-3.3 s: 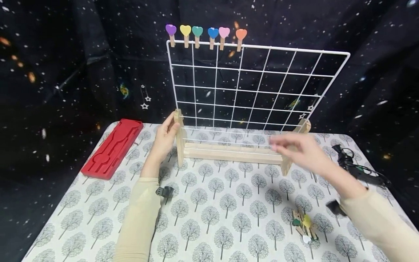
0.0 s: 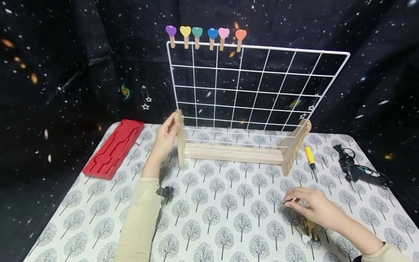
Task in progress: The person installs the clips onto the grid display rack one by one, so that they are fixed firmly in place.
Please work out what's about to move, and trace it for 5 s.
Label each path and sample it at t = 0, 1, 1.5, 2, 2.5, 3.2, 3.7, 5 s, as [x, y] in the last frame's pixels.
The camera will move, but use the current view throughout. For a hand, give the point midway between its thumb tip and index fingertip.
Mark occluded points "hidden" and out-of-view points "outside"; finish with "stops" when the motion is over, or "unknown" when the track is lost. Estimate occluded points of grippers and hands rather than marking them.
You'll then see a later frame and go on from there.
dark green heart clip: [288, 202] [263, 51] [254, 34] [249, 40] [251, 41] [260, 41] stops
right hand: [281, 202] [258, 46] [248, 27] [244, 33] [247, 33] [256, 34] [266, 36] [306, 216]

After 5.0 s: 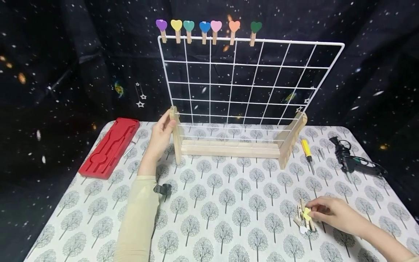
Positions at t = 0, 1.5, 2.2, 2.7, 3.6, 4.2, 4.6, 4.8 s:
yellow heart clip: [308, 215] [315, 212] [314, 212] [307, 212] [294, 76] [272, 28] [270, 34] [270, 34]
right hand: [302, 209] [313, 208] [308, 210] [301, 210] [289, 78] [269, 27] [265, 32] [265, 33]

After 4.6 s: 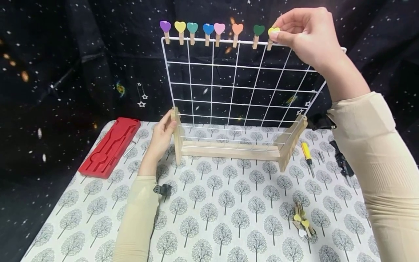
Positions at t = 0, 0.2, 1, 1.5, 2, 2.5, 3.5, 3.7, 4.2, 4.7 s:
pale amber heart clip: [298, 219] [298, 219] [298, 219] [298, 219] [295, 219] [294, 216] [294, 209] [293, 212] [295, 172] [308, 53]
right hand: [268, 36] [268, 36] [280, 158] [295, 212] [288, 216] [288, 216] [285, 208] [285, 209] [289, 173] [305, 54]

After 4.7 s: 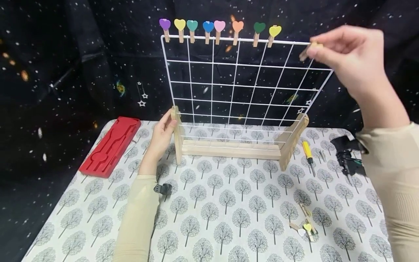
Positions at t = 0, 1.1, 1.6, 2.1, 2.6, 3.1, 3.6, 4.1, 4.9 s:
pale amber heart clip: [309, 50] [291, 35] stops
yellow heart clip: [305, 210] [305, 210] [305, 210] [305, 210] [305, 210] [305, 210] [309, 214] [308, 210] [307, 177]
right hand: [306, 52] [286, 36] [286, 36] [308, 48] [292, 176] [303, 210] [302, 215] [301, 210] [298, 174]

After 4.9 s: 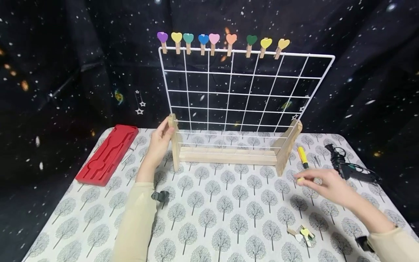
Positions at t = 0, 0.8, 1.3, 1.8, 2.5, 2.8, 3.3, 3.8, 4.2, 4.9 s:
yellow heart clip: [301, 180] [301, 41] [291, 48] stops
right hand: [293, 178] [297, 40] [287, 47] [287, 48] [304, 64] [296, 149] [302, 228] [298, 233] [299, 234] [301, 233]

